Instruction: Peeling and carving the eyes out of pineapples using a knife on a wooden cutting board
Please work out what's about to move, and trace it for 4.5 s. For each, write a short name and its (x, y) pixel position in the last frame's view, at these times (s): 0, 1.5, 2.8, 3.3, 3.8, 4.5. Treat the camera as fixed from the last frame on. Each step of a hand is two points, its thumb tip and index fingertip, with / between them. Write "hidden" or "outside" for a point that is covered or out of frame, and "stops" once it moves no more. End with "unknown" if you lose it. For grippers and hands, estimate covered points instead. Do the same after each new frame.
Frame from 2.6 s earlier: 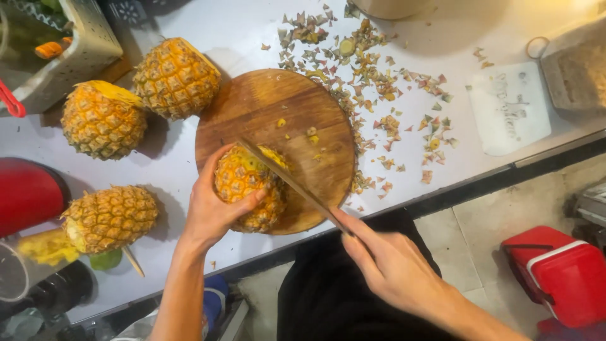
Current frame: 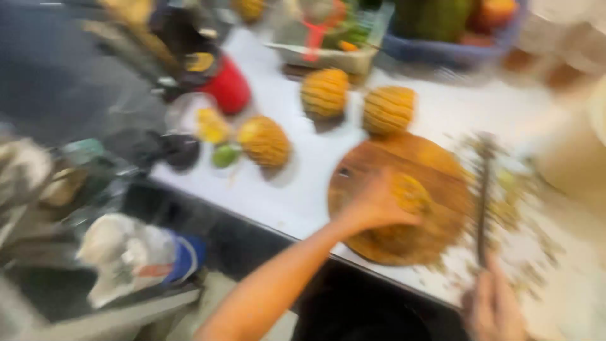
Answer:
long kitchen knife: (484, 213) (409, 231) (424, 245) (417, 252) (407, 207) (454, 240)
large trimmed pineapple: (405, 201) (376, 204) (403, 211) (395, 209) (385, 207) (367, 186)
left hand: (426, 237)/(407, 197) (384, 216)/(382, 174) (413, 242)/(397, 180) (404, 230)/(396, 176) (388, 227)/(390, 178) (366, 173)/(372, 158)
right hand: (444, 298)/(442, 273) (425, 290)/(423, 266) (433, 310)/(433, 283) (429, 309)/(430, 282) (416, 275)/(419, 252) (457, 288)/(447, 275)

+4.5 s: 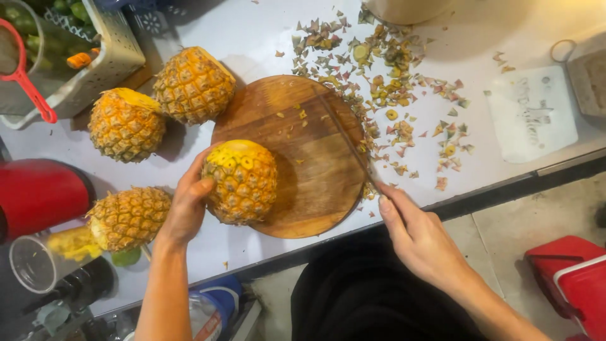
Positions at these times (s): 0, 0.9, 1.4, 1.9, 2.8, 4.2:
long kitchen knife: (356, 153) (306, 184) (302, 181) (307, 186) (331, 174) (321, 185)
large trimmed pineapple: (241, 182) (278, 184) (273, 191) (265, 196) (248, 179) (267, 181)
left hand: (217, 183)/(227, 143) (298, 201)/(254, 156) (294, 200)/(246, 156) (275, 203)/(241, 161) (284, 203)/(240, 147) (273, 183)/(237, 150)
right hand: (384, 202)/(376, 186) (356, 243)/(348, 210) (346, 233)/(338, 199) (346, 233)/(337, 204) (366, 223)/(358, 201) (358, 234)/(344, 207)

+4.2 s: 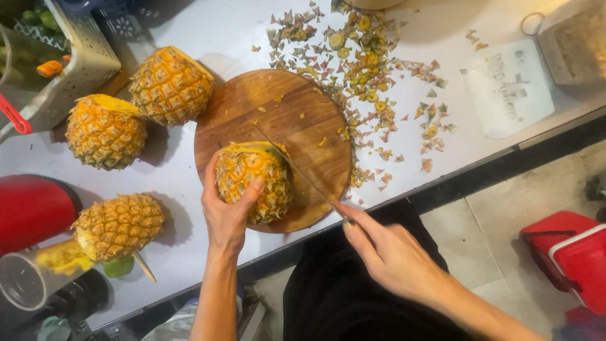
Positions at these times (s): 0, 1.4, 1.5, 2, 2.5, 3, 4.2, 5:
long kitchen knife: (308, 182) (317, 187) (316, 188) (321, 197) (277, 157) (317, 169) (298, 166) (286, 175)
large trimmed pineapple: (254, 182) (274, 183) (274, 183) (270, 193) (263, 195) (221, 188) (275, 190) (261, 196)
left hand: (259, 183)/(221, 153) (299, 188)/(246, 151) (296, 191)/(247, 153) (284, 201)/(241, 161) (278, 213)/(237, 158) (190, 206)/(177, 155) (295, 203)/(240, 167) (263, 221)/(231, 171)
right hand: (347, 227)/(333, 201) (364, 240)/(355, 204) (364, 244)/(355, 205) (363, 239)/(350, 208) (333, 211)/(318, 187) (351, 210)/(339, 197) (344, 219)/(336, 185) (340, 225)/(328, 196)

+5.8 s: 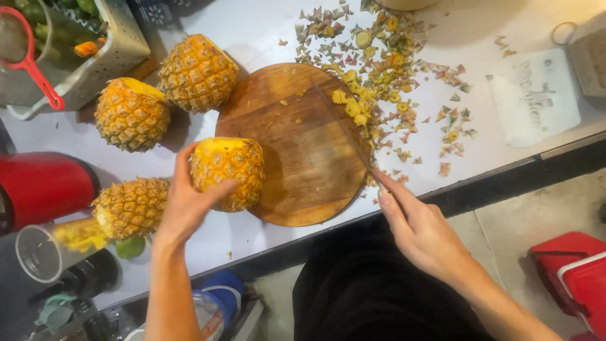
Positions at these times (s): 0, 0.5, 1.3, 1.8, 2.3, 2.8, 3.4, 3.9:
long kitchen knife: (355, 147) (335, 185) (313, 173) (300, 161) (311, 168) (311, 162) (315, 175) (307, 155)
large trimmed pineapple: (227, 173) (281, 168) (268, 179) (249, 182) (250, 167) (276, 170) (271, 170) (273, 177)
left hand: (213, 176)/(203, 137) (306, 181)/(258, 140) (276, 195)/(244, 149) (251, 203)/(229, 139) (274, 174)/(224, 134) (304, 184)/(250, 144) (299, 181)/(244, 145) (297, 189)/(239, 150)
right hand: (383, 191)/(374, 176) (374, 236)/(365, 198) (354, 224)/(345, 194) (334, 194)/(320, 181) (354, 218)/(346, 187) (353, 220)/(346, 186) (354, 229)/(346, 193) (336, 201)/(326, 180)

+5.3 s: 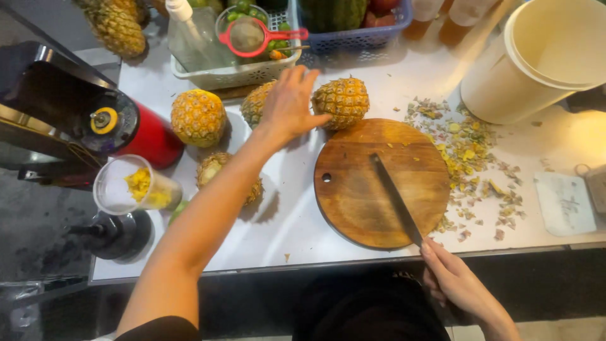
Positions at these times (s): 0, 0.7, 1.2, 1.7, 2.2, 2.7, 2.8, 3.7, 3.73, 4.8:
long kitchen knife: (402, 208) (443, 185) (435, 183) (428, 180) (428, 180) (429, 182) (428, 176) (431, 218) (430, 216) (417, 191)
small trimmed pineapple: (341, 102) (341, 102) (341, 102) (341, 102) (343, 99) (394, 183) (402, 171) (399, 183) (398, 182) (379, 190)
small red strainer: (258, 37) (307, 49) (302, 43) (232, 18) (221, 37) stops
left hand: (330, 115)/(314, 74) (354, 85)/(321, 72) (304, 56)/(290, 68) (230, 20)/(227, 33) (351, 124)/(329, 81) (419, 203)/(383, 152) (428, 189)/(389, 138) (404, 203)/(380, 158) (405, 205)/(380, 158) (385, 213)/(363, 162)
right hand: (427, 248)/(411, 241) (467, 216)/(446, 217) (454, 218)/(441, 214) (444, 216)/(429, 209) (449, 213)/(431, 206) (455, 219)/(441, 212) (456, 220)/(442, 210) (474, 264)/(453, 242) (473, 264)/(452, 242) (449, 227)/(426, 215)

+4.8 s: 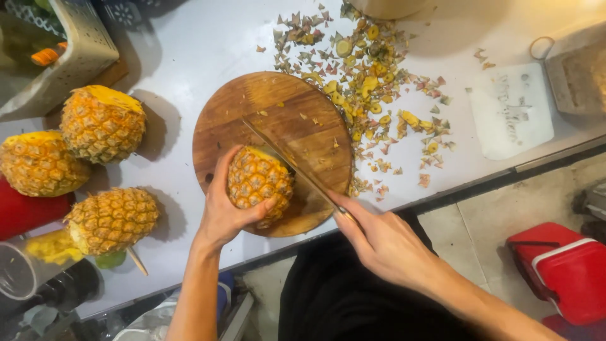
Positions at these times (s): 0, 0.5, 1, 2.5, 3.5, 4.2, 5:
long kitchen knife: (301, 173) (344, 138) (311, 179) (310, 166) (290, 175) (279, 167) (292, 180)
small trimmed pineapple: (259, 185) (216, 160) (279, 169) (267, 180) (262, 173) (249, 185) (226, 179)
left hand: (274, 208)/(241, 148) (239, 180)/(197, 129) (309, 191)/(249, 144) (282, 200)/(249, 145) (288, 190)/(239, 153) (267, 194)/(236, 154) (222, 187)/(200, 131)
right hand: (337, 215)/(322, 193) (368, 189)/(360, 173) (356, 233)/(350, 198) (346, 216)/(333, 193) (337, 228)/(330, 194) (325, 221)/(315, 194) (317, 212)/(309, 198)

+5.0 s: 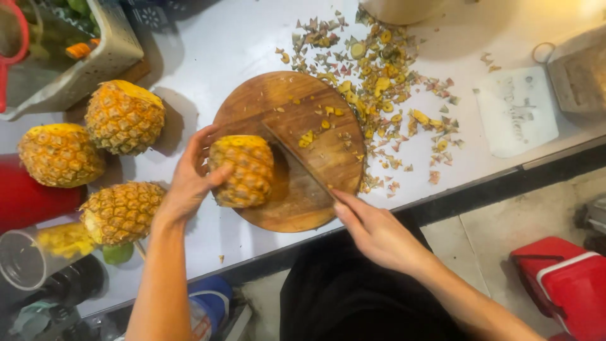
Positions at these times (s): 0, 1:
long kitchen knife: (308, 170) (299, 159)
small trimmed pineapple: (242, 170) (276, 168)
left hand: (240, 175)/(220, 123) (301, 181)/(255, 141)
right hand: (332, 200)/(323, 190) (341, 214)/(337, 181)

